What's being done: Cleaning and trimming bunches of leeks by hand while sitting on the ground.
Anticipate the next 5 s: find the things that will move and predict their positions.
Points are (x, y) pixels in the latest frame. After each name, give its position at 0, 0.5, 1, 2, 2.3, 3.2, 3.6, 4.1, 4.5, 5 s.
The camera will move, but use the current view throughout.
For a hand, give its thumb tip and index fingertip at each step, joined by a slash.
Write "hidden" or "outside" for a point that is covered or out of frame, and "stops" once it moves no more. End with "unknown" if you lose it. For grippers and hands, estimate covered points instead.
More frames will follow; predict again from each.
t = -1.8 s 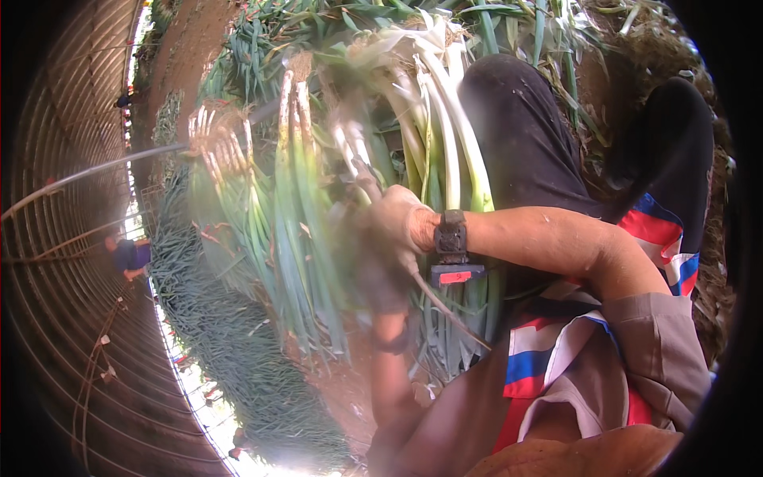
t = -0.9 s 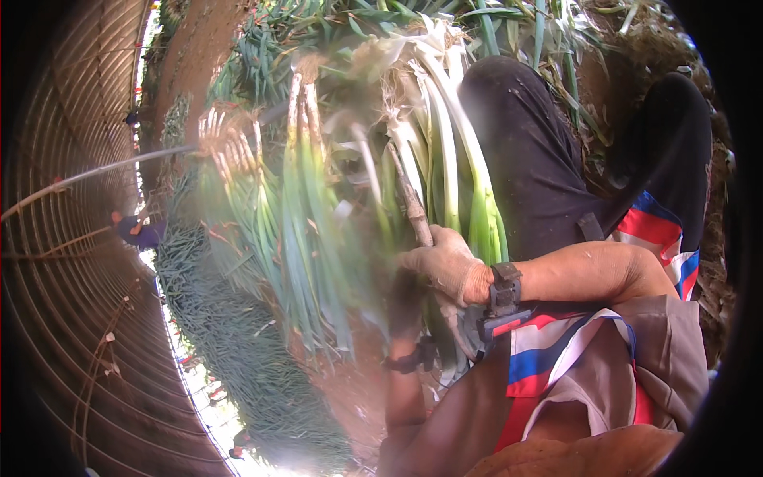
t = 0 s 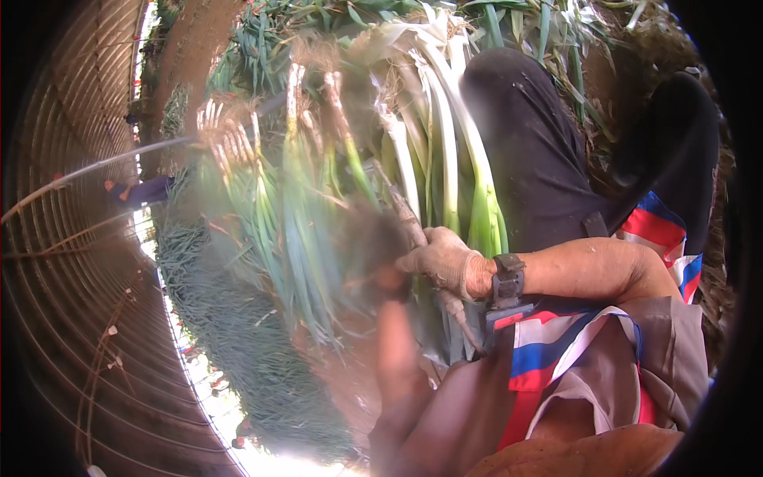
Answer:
air nozzle with hose: (410, 223) (394, 234) (395, 230) (401, 237) (399, 227) (408, 216) (399, 212) (378, 194) (395, 217) (406, 224)
leek with brown skin: (361, 179) (364, 175) (360, 175) (374, 182) (376, 180) (383, 195) (384, 216) (377, 220) (383, 227) (389, 234)
left hand: (386, 211)/(376, 203) (376, 204)/(365, 198) (366, 203)/(363, 199) (377, 209)/(368, 205) (373, 208)/(365, 204) (384, 208)/(383, 199) (383, 231)/(386, 218) (389, 256)/(394, 240) (389, 257)/(386, 245) (401, 267)/(392, 254)
right hand: (402, 265)/(417, 262) (390, 273)/(403, 266) (394, 267)/(404, 267) (393, 277)/(410, 270) (388, 270)/(403, 266) (393, 254)/(407, 253) (388, 248)/(403, 251) (373, 238)/(376, 230) (388, 258)/(385, 251) (396, 262)/(409, 255)

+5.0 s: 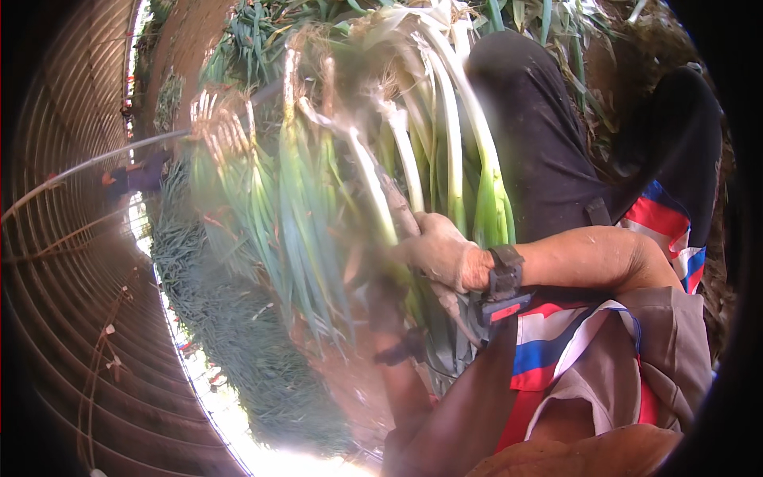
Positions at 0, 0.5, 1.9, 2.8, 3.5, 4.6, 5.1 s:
air nozzle with hose: (403, 215) (402, 222) (401, 239) (364, 185) (400, 230) (418, 219) (399, 213)
leek with brown skin: (385, 227) (389, 204) (389, 204) (389, 204) (389, 204) hidden hidden
leek with loose sheath: (328, 155) (322, 175) (360, 186) (360, 209) (365, 220) (401, 221) (395, 164)
left hand: (399, 259)/(389, 247) (334, 203)/(318, 197) (389, 214)/(372, 206) (398, 246)/(381, 237) (367, 254)/(372, 246) (436, 261)/(428, 252) (367, 186)/(358, 192)
right hand: (394, 255)/(407, 247) (397, 262)/(412, 258) (403, 290)/(415, 285) (387, 243)/(373, 231) (404, 289)/(409, 280) (418, 259)/(421, 250) (390, 253)/(399, 255)

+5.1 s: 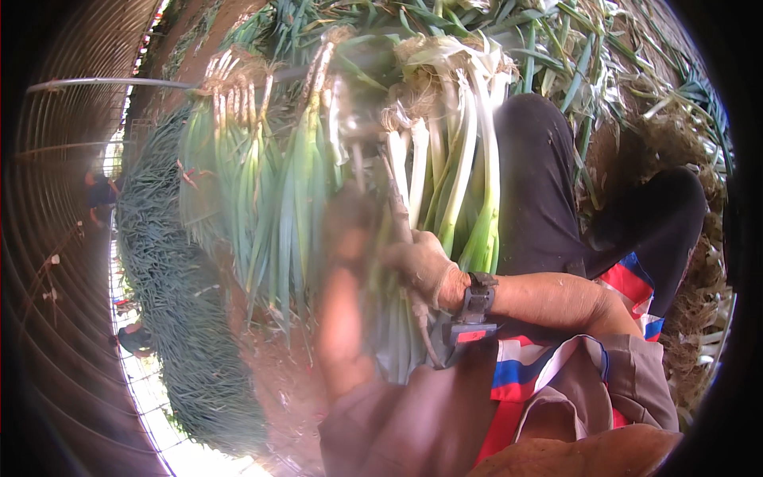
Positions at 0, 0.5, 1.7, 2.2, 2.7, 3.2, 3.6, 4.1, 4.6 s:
air nozzle with hose: (401, 222) (428, 228) (587, 183) hidden hidden hidden hidden hidden hidden
bunch of thick peeled leeks: (467, 215) (467, 215) (449, 247) (466, 230) (476, 226) (498, 238) (496, 241) (496, 234) (507, 242)
left hand: (366, 191)/(354, 194) (379, 197)/(374, 189) (439, 265)/(419, 251) (466, 261)/(451, 245) (463, 255)/(454, 245) (483, 271)/(481, 276) (483, 271)/(479, 269) (481, 265)/(455, 246) (491, 296)/(495, 274)
right hand: (383, 257)/(388, 261) (412, 264)/(416, 267) (585, 154)/(581, 161) (487, 170)/(499, 137) (439, 89)/(461, 64) outside (433, 131)/(440, 123) (528, 1)/outside (567, 82)/(567, 82)

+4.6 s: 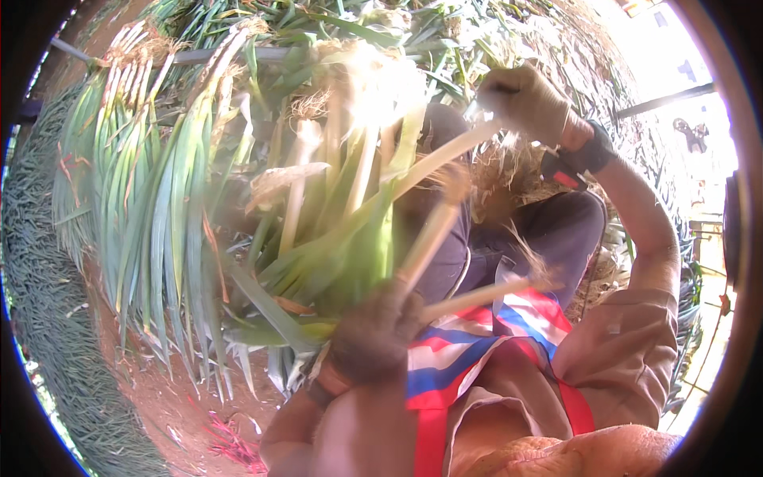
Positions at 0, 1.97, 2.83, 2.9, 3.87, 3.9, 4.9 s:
bunch of thick peeled leeks: (405, 250) (403, 273) (571, 437) (565, 440) (630, 374) (630, 374) hidden
left hand: (397, 305)/(401, 282) (452, 270)/(453, 226) (529, 285)/(550, 253) (525, 277)/(546, 244) (478, 221)/(490, 179) (471, 217)/(481, 174) (387, 254)/(373, 216)
right hand: (485, 102)/(485, 102) (437, 238)/(440, 228) (578, 442)/(576, 443) (591, 434)/(590, 437) (654, 389)/(650, 388) (647, 394)/(642, 393) (518, 212)/(532, 149)

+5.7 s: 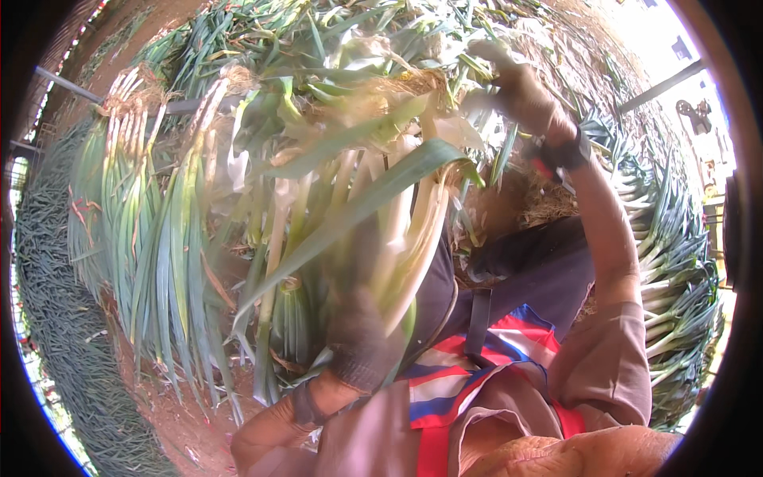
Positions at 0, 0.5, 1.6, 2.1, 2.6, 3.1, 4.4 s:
bunch of rooted leeks: (399, 256) (451, 258) (425, 263) (412, 257) (409, 260) (394, 261) (270, 260)
left hand: (393, 318)/(361, 282) (411, 314)/(385, 286) (397, 325)/(381, 298) (389, 329)/(370, 301) (393, 325)/(378, 285) (382, 320)/(368, 287) (287, 333)/(254, 271)
right hand: (467, 102)/(475, 53) (446, 4)/(462, 4) (470, 106)/(463, 96) (470, 187)/(470, 187) (462, 151)/(452, 118) (507, 103)/(510, 105) (347, 235)/(337, 197)

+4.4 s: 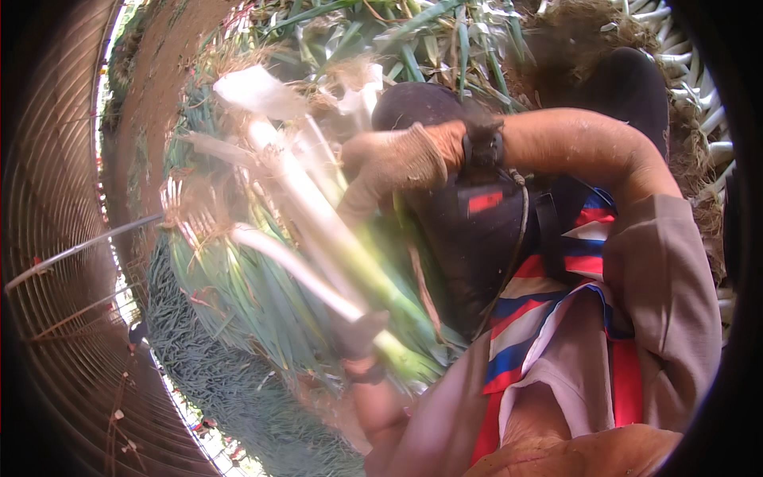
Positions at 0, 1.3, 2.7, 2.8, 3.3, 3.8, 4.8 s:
bunch of rooted leeks: (340, 262) (403, 229) (683, 237) hidden hidden hidden hidden
left hand: (381, 314)/(336, 277) (434, 259)/(401, 230) (544, 133)/(537, 89) (578, 136)/(577, 93) (621, 166)/(625, 130) (418, 198)/(386, 181) (337, 219)/(325, 205)
right hand: (356, 224)/(339, 194) outside (673, 252)/(693, 222) unknown

